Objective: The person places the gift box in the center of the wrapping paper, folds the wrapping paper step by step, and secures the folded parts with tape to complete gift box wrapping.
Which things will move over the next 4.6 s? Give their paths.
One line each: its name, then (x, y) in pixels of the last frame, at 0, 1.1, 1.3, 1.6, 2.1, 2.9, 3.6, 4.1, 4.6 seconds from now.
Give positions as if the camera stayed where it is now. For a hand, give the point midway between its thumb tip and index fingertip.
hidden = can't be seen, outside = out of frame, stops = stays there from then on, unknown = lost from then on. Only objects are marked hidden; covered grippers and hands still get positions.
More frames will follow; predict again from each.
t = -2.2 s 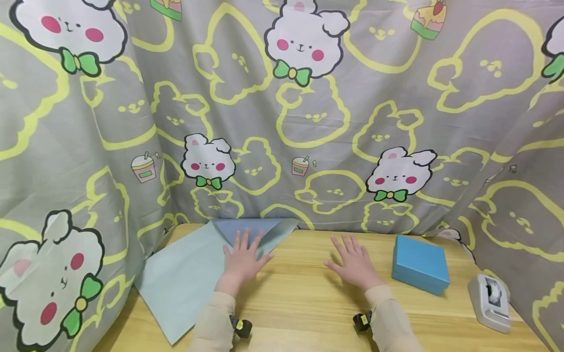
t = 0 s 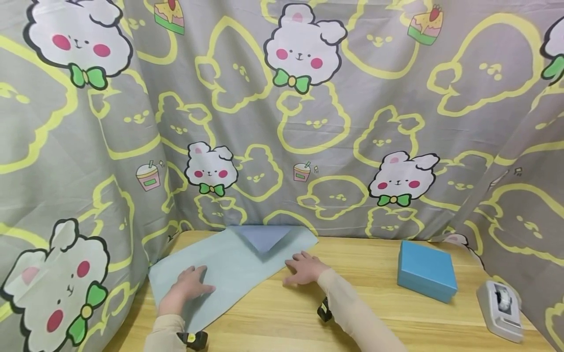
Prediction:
light blue wrapping paper: (227, 271) (252, 266) (256, 266) (268, 269) (283, 276) (301, 282) stops
left hand: (208, 280) (202, 279) (204, 280) (213, 279) (227, 281) (242, 281) (258, 265) (294, 248) (336, 243)
right hand: (285, 274) (313, 276) (317, 282) (331, 298) (351, 298) (372, 307) (383, 289) (415, 263) (443, 261)

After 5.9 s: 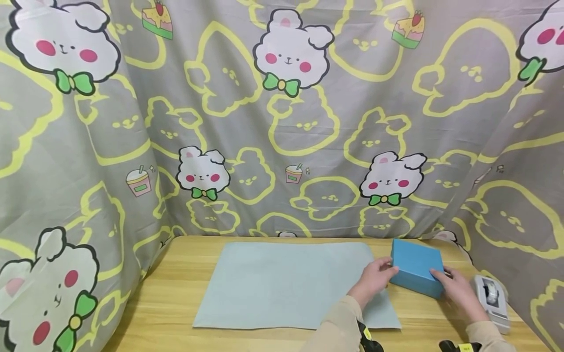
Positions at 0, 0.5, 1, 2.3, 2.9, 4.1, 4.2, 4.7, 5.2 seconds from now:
blue gift box: (417, 267) (414, 263) (403, 255) (325, 249) (301, 259) (296, 270) stops
left hand: (399, 265) (397, 263) (384, 255) (303, 254) (282, 262) (277, 274) stops

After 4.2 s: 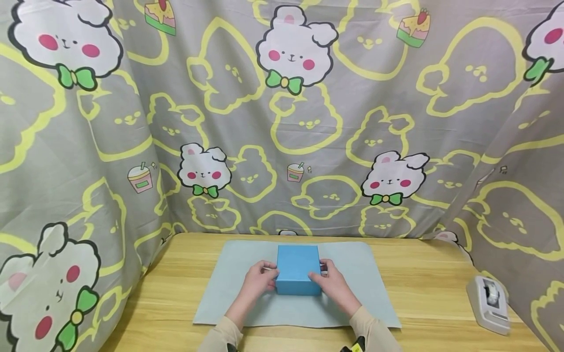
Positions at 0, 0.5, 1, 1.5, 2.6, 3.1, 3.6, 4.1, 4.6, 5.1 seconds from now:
light blue wrapping paper: (297, 282) (297, 282) (297, 282) (297, 282) (297, 281) (295, 280) (290, 280) (280, 282) (274, 281) (272, 281)
right hand: (316, 270) (319, 267) (353, 256) (382, 263) (377, 274) (360, 257) (332, 245) (305, 248) (291, 260) (288, 261)

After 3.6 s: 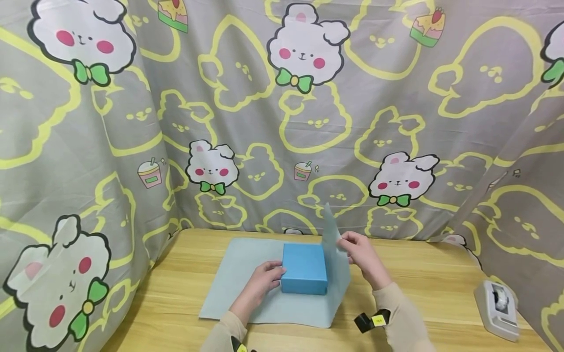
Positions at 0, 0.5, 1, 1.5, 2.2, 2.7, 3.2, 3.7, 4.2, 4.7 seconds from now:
light blue wrapping paper: (296, 279) (286, 280) (279, 279) stops
right hand: (339, 245) (311, 247) (297, 259) (295, 259) (299, 268) (327, 289) (326, 313) (326, 313) (331, 298) (327, 307)

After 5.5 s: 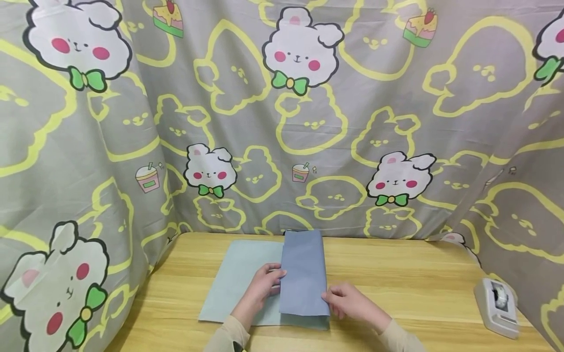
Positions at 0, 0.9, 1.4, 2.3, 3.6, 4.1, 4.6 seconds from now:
right hand: (328, 303) (324, 261) (322, 246) (320, 242) (325, 278) stops

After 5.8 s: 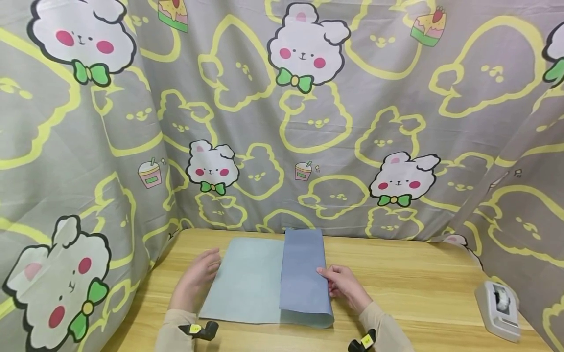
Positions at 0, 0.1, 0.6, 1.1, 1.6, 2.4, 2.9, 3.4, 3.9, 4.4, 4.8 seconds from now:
light blue wrapping paper: (279, 278) (279, 278) (279, 277) (282, 275) (289, 272) (303, 275) (307, 273) (308, 274) (307, 275) stops
left hand: (217, 255) (216, 257) (219, 266) (225, 258) (241, 248) (286, 237) (314, 251) (318, 255) (317, 257) (312, 250) (282, 247)

